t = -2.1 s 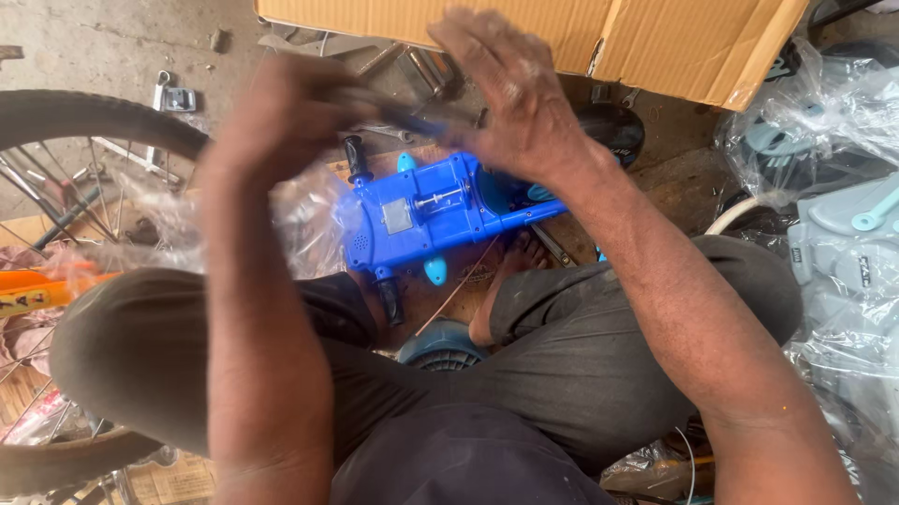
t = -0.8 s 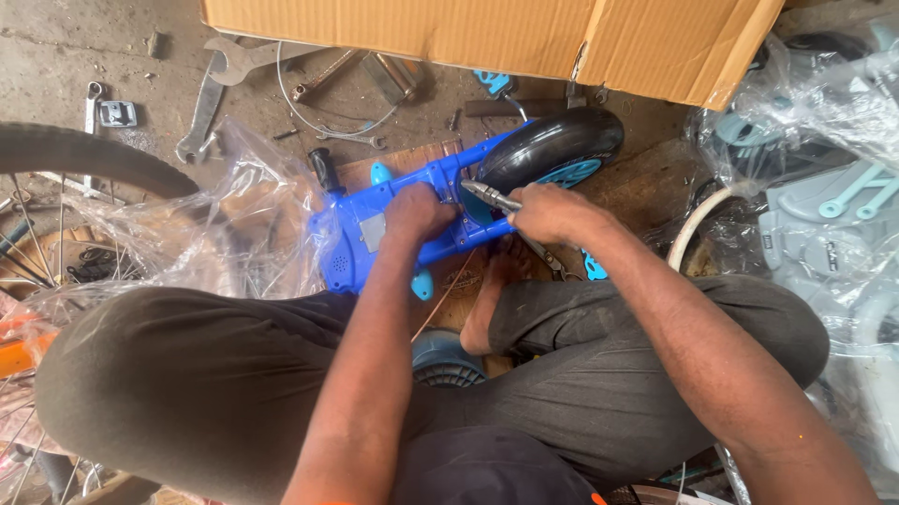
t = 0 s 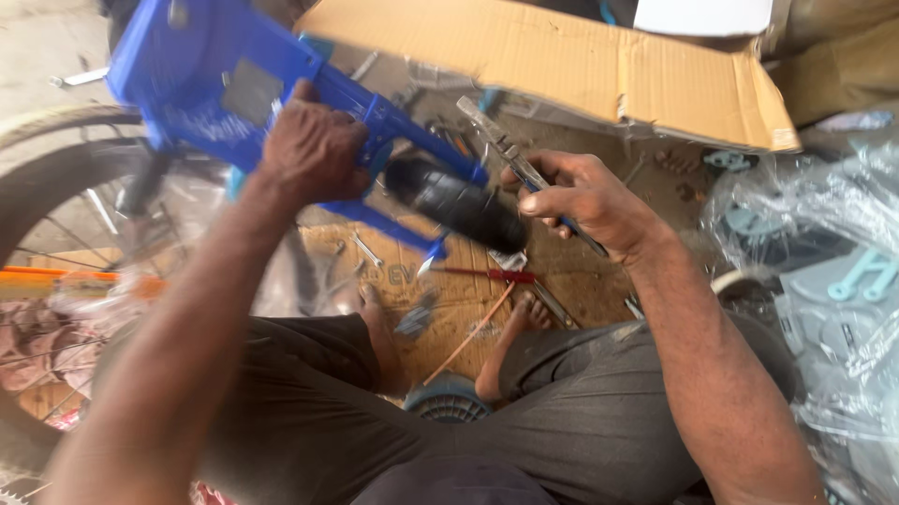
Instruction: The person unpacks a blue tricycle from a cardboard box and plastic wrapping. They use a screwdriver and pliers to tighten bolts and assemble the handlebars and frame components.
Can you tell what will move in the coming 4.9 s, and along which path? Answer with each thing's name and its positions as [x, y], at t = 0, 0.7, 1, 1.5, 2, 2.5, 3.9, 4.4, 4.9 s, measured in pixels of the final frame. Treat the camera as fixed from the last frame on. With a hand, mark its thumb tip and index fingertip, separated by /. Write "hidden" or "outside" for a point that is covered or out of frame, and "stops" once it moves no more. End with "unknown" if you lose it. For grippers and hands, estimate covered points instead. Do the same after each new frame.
blue tricycle front fork with wheel and handlebars: [323, 126] [395, 214] [436, 219] [429, 226] [419, 217] [428, 220] [444, 222] stops
blue-handled pliers: [531, 174] [725, 207] [607, 221] [559, 224] [545, 229] [541, 208] [550, 216] stops
left hand: [363, 155]/[348, 160] [412, 215]/[403, 193] [429, 213]/[429, 192] [423, 210]/[427, 194] [441, 214]/[436, 190] [450, 216]/[453, 194] [456, 221]/[460, 201] stops
right hand: [533, 207]/[510, 187] [708, 241]/[665, 196] [597, 263]/[584, 217] [562, 277]/[559, 226] [581, 255]/[539, 217] [571, 244]/[523, 199] [570, 238]/[546, 209] [566, 237]/[551, 221] [556, 242]/[574, 243]

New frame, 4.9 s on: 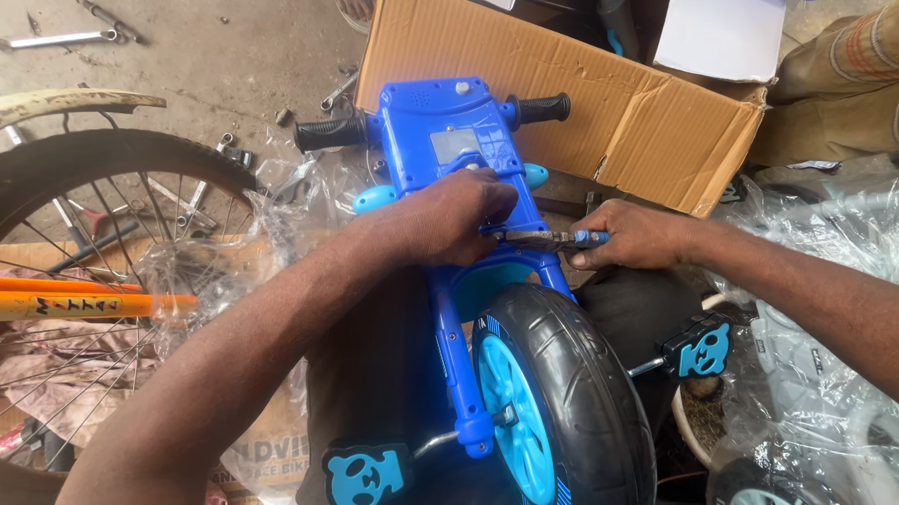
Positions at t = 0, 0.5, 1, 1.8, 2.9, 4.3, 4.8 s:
blue tricycle front fork with wheel and handlebars: [486, 250] [493, 254] [493, 256] [500, 258] [482, 256] [449, 224] [436, 236]
blue-handled pliers: [565, 240] [573, 240] [568, 234] hidden hidden hidden [562, 271]
long silver bolt: hidden hidden hidden hidden hidden [470, 190] [459, 213]
left hand: [490, 243]/[496, 224] [491, 250]/[495, 226] [491, 254]/[498, 228] [500, 251]/[503, 228] [485, 246]/[518, 207] [420, 74]/[409, 88] [439, 173]/[441, 167]
right hand: [575, 266]/[589, 268] [636, 244]/[585, 217] [626, 237]/[575, 216] [525, 255]/[528, 246] [507, 245]/[509, 200] [497, 185]/[486, 156] [461, 209]/[454, 189]

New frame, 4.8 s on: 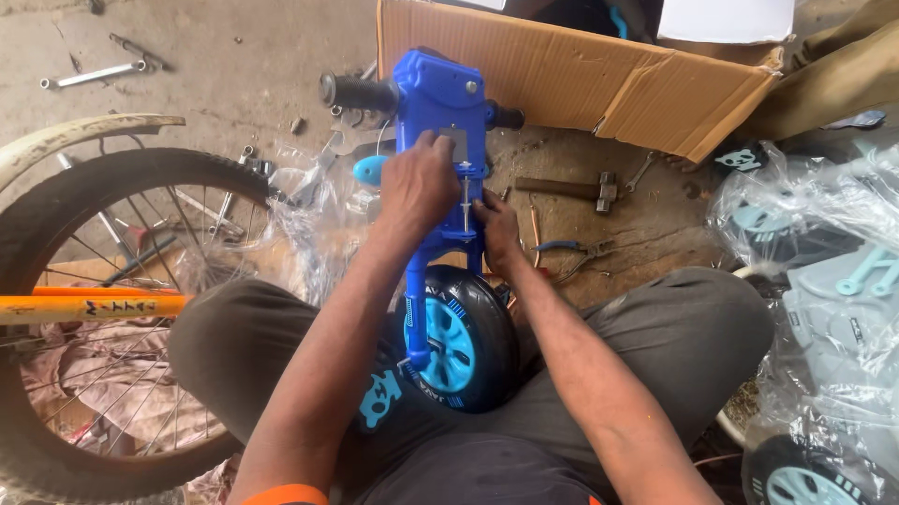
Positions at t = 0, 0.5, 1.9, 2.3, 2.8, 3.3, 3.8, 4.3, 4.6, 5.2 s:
blue tricycle front fork with wheel and handlebars: [445, 227] [432, 242] [423, 246] [423, 240] [421, 237] [426, 238] [428, 240] [426, 236] [426, 232] [422, 244]
long silver bolt: [465, 202] [437, 201] [434, 213] [433, 210] [431, 199] [430, 187] [430, 190] [427, 186] [428, 187] [430, 199]
left hand: [442, 165]/[444, 159] [419, 166]/[418, 160] [427, 174]/[429, 171] [430, 173]/[431, 167] [426, 173]/[427, 169] [444, 206]/[442, 207] [440, 214]/[437, 211] [444, 218]/[432, 213] [454, 214]/[431, 212] [410, 181]/[414, 168]
right hand: [469, 199]/[462, 180] [442, 205]/[435, 192] [432, 234]/[440, 231] [439, 227]/[445, 217] [455, 208]/[448, 216] [447, 220]/[442, 216] [445, 222]/[438, 217] [451, 210]/[444, 207] [437, 212]/[433, 214] [441, 233]/[442, 216]

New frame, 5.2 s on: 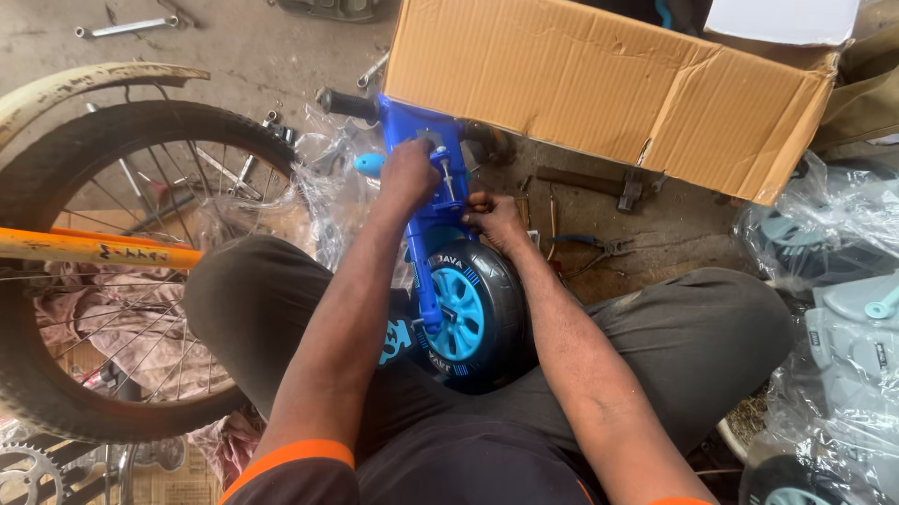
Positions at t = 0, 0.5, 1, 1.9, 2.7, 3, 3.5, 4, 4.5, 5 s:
left hand: [429, 159]/[435, 146] [438, 152]/[446, 136] [444, 143]/[444, 139] [447, 136]/[441, 137] [441, 116]/[437, 115] [437, 98]/[432, 101] [448, 96]/[436, 100] [411, 59]/[410, 62] [436, 130]/[430, 133] [429, 169]/[436, 149]
right hand: [456, 215]/[459, 198] [460, 204]/[449, 186] [445, 163]/[439, 172] [439, 167]/[434, 176] [451, 194]/[451, 192] [463, 196]/[460, 195] [455, 192]/[454, 194] [464, 183]/[463, 183] [453, 173]/[459, 158] [442, 166]/[439, 154]

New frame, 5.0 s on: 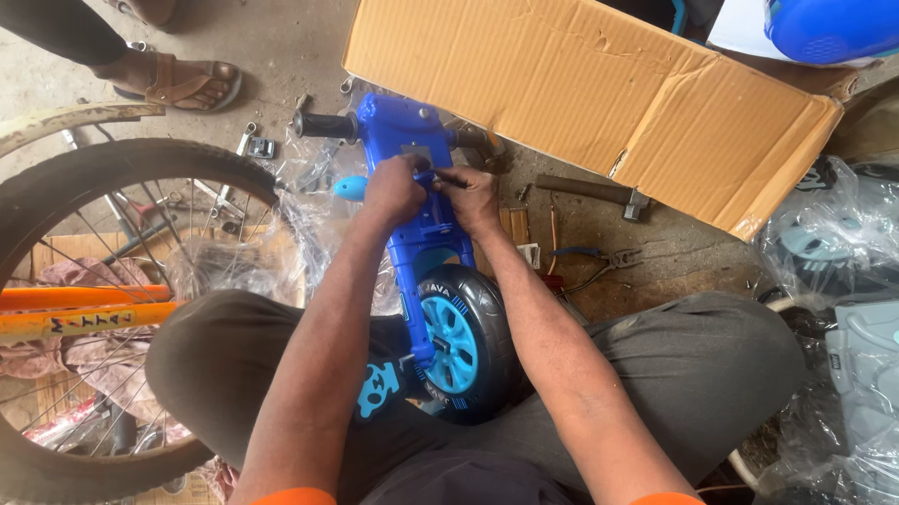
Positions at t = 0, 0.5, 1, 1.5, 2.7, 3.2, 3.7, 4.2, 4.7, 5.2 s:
left hand: [419, 185]/[426, 162] [422, 186]/[428, 165] [427, 187]/[427, 166] [426, 186]/[428, 165] [425, 185]/[422, 168] [423, 189]/[419, 176] [418, 196]/[414, 178] [421, 190]/[420, 175] [427, 165]/[420, 164] [429, 173]/[426, 162]
right hand: [433, 181]/[430, 168] [434, 187]/[433, 180] [434, 187]/[434, 181] [440, 184]/[436, 178] [438, 179]/[430, 167] [424, 187]/[425, 180] [431, 188]/[429, 181] [434, 194]/[428, 177] [459, 197]/[457, 189] [441, 218]/[438, 213]

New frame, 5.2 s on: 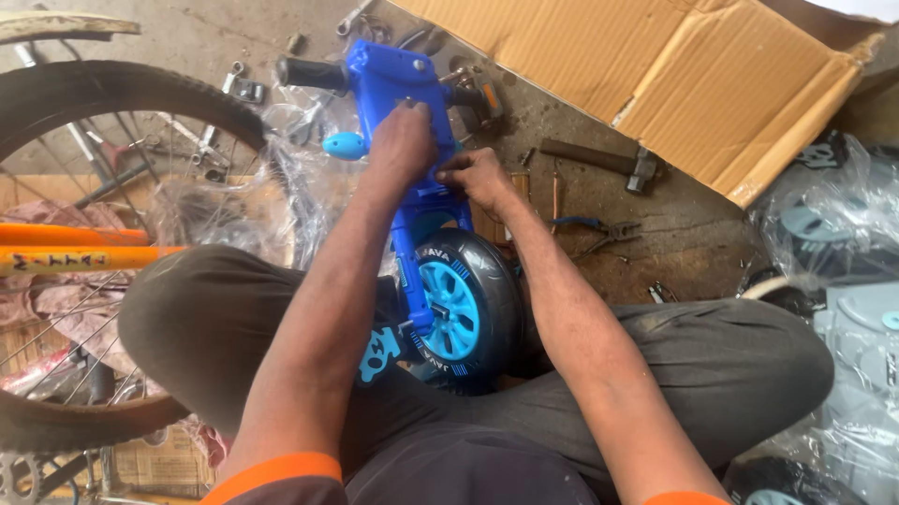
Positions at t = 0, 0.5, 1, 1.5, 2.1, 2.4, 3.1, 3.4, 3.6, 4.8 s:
blue tricycle front fork with wheel and handlebars: [426, 203] [424, 201] [421, 202] [402, 182] [430, 144] [433, 171] [473, 176] [475, 176] [492, 169] [497, 161]
left hand: [430, 129]/[427, 116] [349, 89]/[346, 114] [395, 148]/[368, 171] [410, 208]/[381, 200] [403, 147]/[380, 135] [413, 139]/[383, 140] [452, 141]/[430, 129] [454, 139]/[434, 133] [466, 143]/[446, 133] [470, 140]/[443, 114]
right hand: [439, 178]/[437, 174] [462, 144]/[457, 150] [434, 159]/[425, 171] [432, 127]/[418, 140] [482, 123]/[465, 102] [467, 147]/[463, 132] [514, 147]/[505, 143] [533, 145]/[516, 137] [555, 145]/[534, 128] [562, 160]/[546, 173]

